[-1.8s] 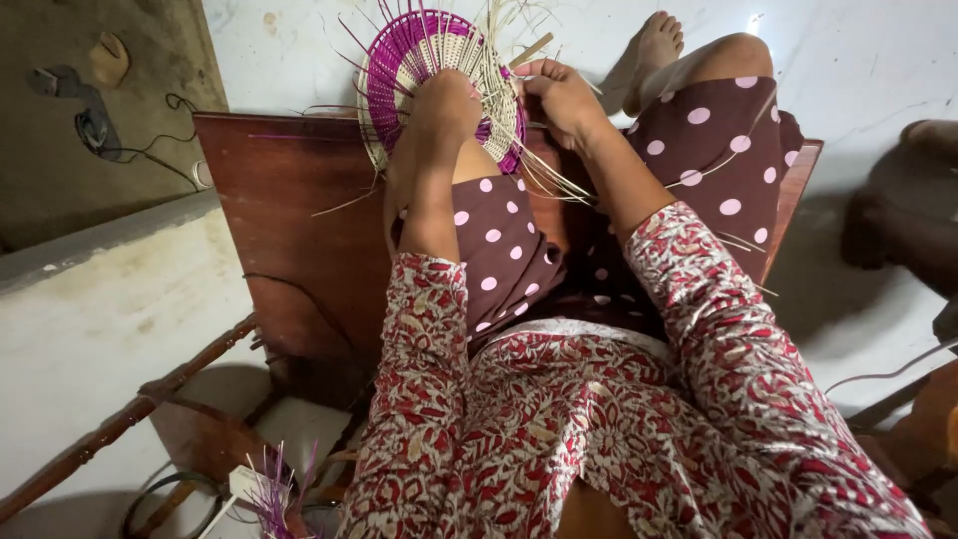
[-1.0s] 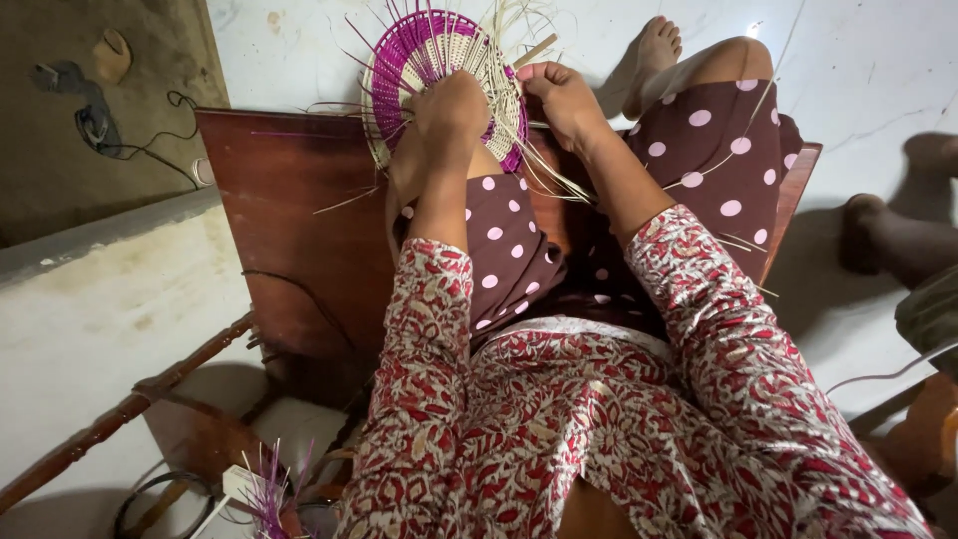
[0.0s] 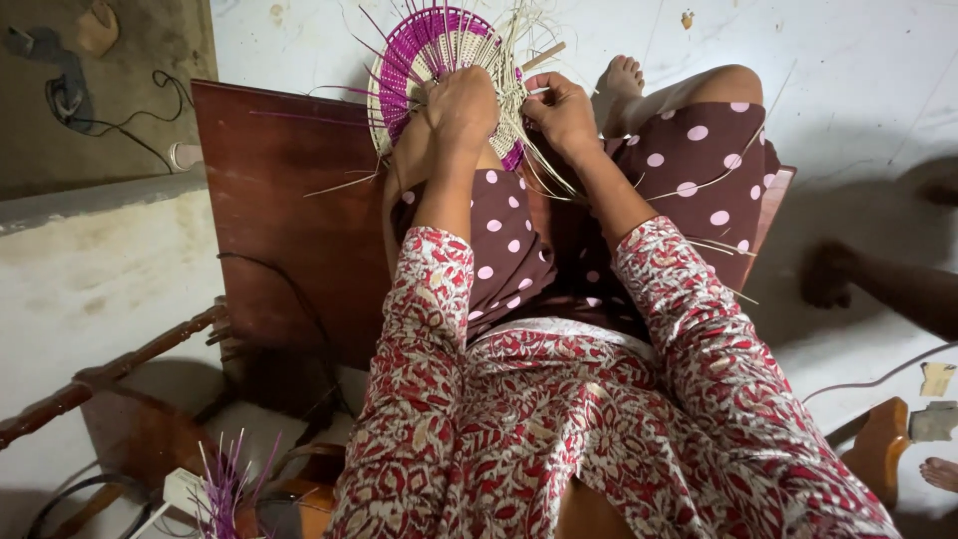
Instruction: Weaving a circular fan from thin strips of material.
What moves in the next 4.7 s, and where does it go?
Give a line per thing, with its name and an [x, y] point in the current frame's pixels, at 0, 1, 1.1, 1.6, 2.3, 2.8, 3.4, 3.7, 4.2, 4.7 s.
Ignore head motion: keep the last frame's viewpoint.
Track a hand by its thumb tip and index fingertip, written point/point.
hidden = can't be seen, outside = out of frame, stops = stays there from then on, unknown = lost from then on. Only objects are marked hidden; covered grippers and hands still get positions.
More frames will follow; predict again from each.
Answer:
purple and cream woven fan: [448, 94] [445, 94] [442, 93] [443, 100] [455, 98] [469, 91] [426, 94] [421, 86] stops
bunch of cream weaving strips: [533, 153] [531, 151] [530, 151] [540, 149] [548, 142] [548, 140] [520, 145] [526, 158] [511, 110] [509, 112]
left hand: [479, 96]/[486, 108] [476, 100]/[481, 115] [477, 93]/[484, 112] [473, 98]/[470, 91] [447, 54]/[455, 61] [416, 151]/[414, 158] [343, 149]/[358, 163] [379, 100]/[384, 110] [473, 85]/[485, 75] [472, 93]/[481, 106]
right hand: [522, 104]/[523, 91] [526, 104]/[525, 94] [524, 104]/[525, 92] [530, 105]/[532, 92] [542, 99]/[545, 88] [548, 104]/[553, 93] [519, 111]/[521, 95] [532, 56]/[533, 67] [512, 106]/[517, 124] [505, 104]/[513, 117]

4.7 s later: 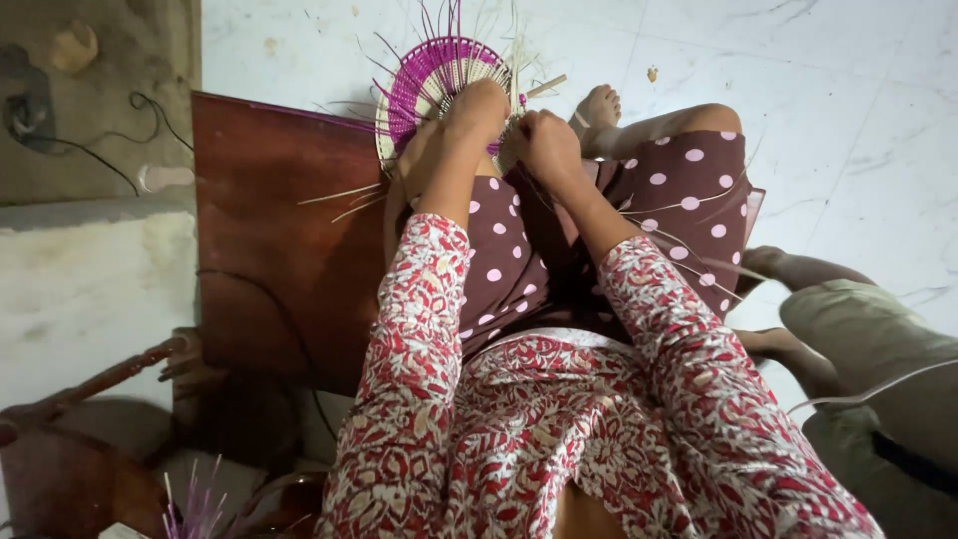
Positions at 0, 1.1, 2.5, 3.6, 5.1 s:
bunch of cream weaving strips: [524, 138] [551, 145] [591, 174] [580, 167] [600, 161]
left hand: [489, 121]/[497, 132] [502, 123]/[507, 136] [504, 124]/[508, 137] [515, 121]/[510, 129] [514, 112]/[510, 117]
right hand: [519, 131]/[527, 143] [528, 129]/[525, 133] [527, 147]/[534, 156] [526, 112]/[533, 129] [519, 109]/[522, 115]

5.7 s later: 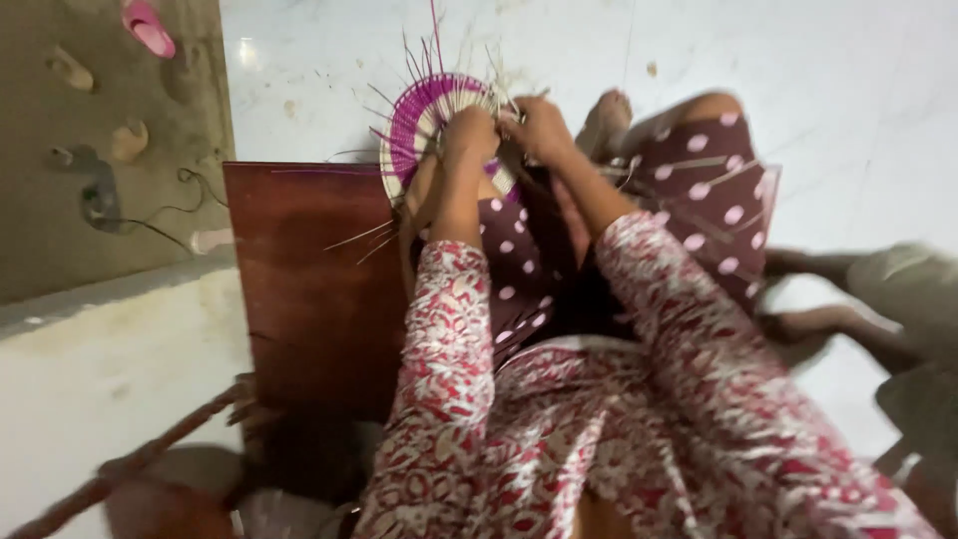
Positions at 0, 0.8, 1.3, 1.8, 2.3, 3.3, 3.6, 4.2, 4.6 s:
bunch of cream weaving strips: [575, 156] [593, 160] [594, 161] [604, 180] [604, 179] [607, 167] [597, 140] [531, 113] [525, 118]
left hand: [487, 136]/[490, 142] [503, 140]/[499, 146] [500, 130]/[500, 147] [505, 136]/[498, 140] [499, 132]/[499, 138] [501, 122]/[502, 129] [491, 134]/[496, 135] [508, 135]/[501, 136] [510, 136]/[503, 137]
right hand: [499, 118]/[509, 124] [512, 117]/[523, 132] [513, 122]/[523, 129] [536, 156]/[548, 158] [524, 142]/[535, 161] [507, 107]/[515, 110] [525, 114]/[521, 118] [514, 114]/[519, 118] [509, 130]/[526, 132]

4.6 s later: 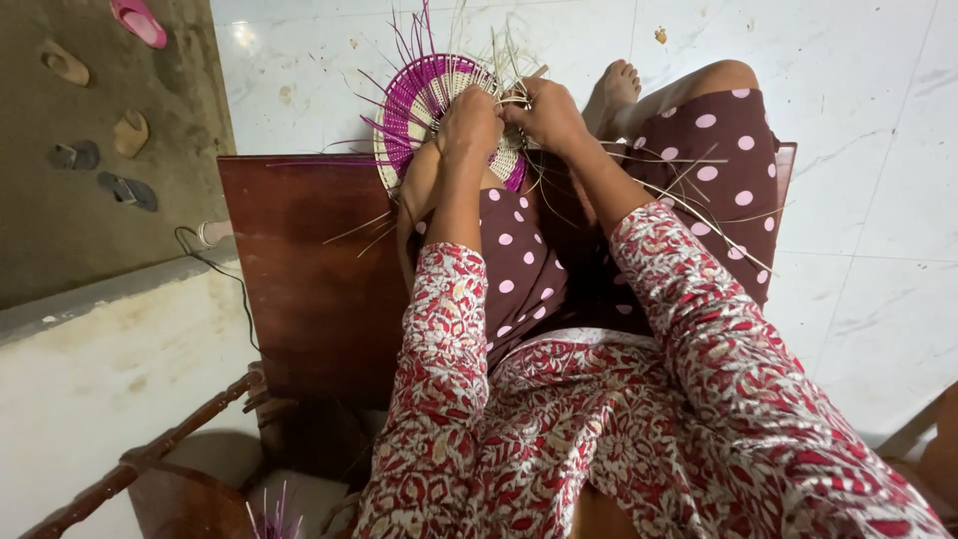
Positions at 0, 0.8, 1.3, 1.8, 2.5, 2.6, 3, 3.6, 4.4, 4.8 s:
bunch of cream weaving strips: [516, 100] [575, 140] [587, 151] [536, 122] [524, 100] [526, 93] [532, 126] [546, 104] [532, 83] [498, 56]
left hand: [502, 120]/[495, 121] [482, 121]/[476, 116] [481, 117]/[479, 117] [498, 121]/[497, 129] [499, 121]/[499, 125] [498, 110]/[499, 126] [497, 115]/[493, 110] [502, 116]/[502, 115] [491, 107]/[494, 110] [475, 114]/[487, 106]
right hand: [500, 113]/[518, 115] [513, 136]/[515, 133] [516, 123]/[521, 130] [522, 108]/[534, 119] [509, 104]/[512, 104] [515, 96]/[516, 100] [511, 147]/[538, 152] [532, 112]/[547, 125] [524, 96]/[541, 105] [507, 63]/[507, 69]

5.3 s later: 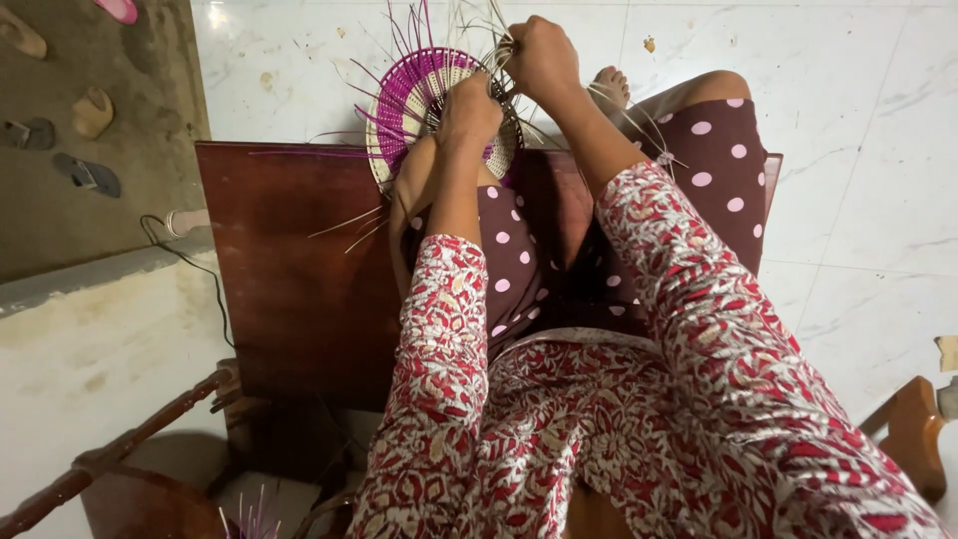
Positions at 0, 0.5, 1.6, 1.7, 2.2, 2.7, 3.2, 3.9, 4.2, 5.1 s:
bunch of cream weaving strips: [506, 45] [521, 89] [545, 110] [548, 112] [552, 118] [554, 97] [502, 67] [517, 80] [510, 77] [570, 164]
left hand: [481, 106]/[494, 102] [489, 102]/[495, 109] [501, 112]/[490, 103] [505, 113]/[491, 102] [504, 107]/[491, 105] [501, 117]/[499, 102] [474, 104]/[484, 77] [477, 62]/[482, 58] [442, 22]/[455, 15] [510, 124]/[513, 119]
right hand: [521, 55]/[511, 64] [504, 125]/[519, 121] [530, 117]/[540, 124] [530, 121]/[540, 132] [536, 130]/[552, 142] [531, 101]/[544, 120] [502, 78]/[514, 84] [525, 111]/[530, 102] [541, 139]/[534, 136] [590, 166]/[585, 165]

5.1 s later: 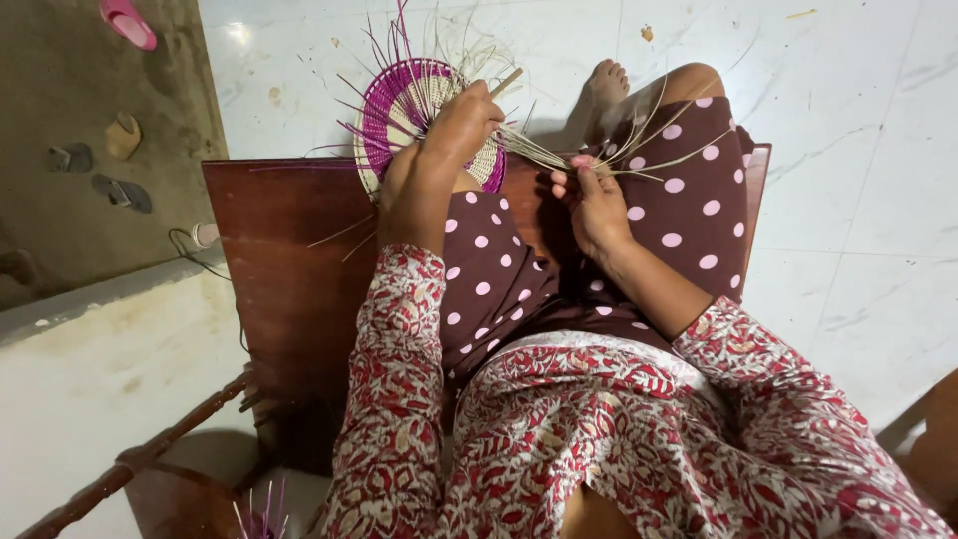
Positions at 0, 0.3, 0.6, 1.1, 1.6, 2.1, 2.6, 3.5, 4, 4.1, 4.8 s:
bunch of cream weaving strips: [563, 162] [563, 165] [548, 143] [496, 91] [499, 100] [504, 114] [513, 125] [506, 121] [504, 140] stops
left hand: [500, 125]/[504, 121] [498, 105]/[502, 108] [490, 94]/[494, 94] [481, 90]/[484, 93] [497, 86]/[500, 85] [486, 78]/[487, 58] [490, 94]/[496, 93] [508, 91]/[514, 87] [493, 82]/[498, 63] [493, 82]/[497, 62] [479, 114]/[476, 104]
right hand: [583, 163]/[577, 163] [597, 173]/[580, 161] [518, 152]/[505, 176] [499, 89]/[495, 99] [492, 111]/[498, 115] [501, 112]/[502, 120] [518, 97]/[524, 103] [499, 102]/[509, 126] [500, 110]/[507, 121] [498, 112]/[509, 121] [498, 120]/[497, 130]

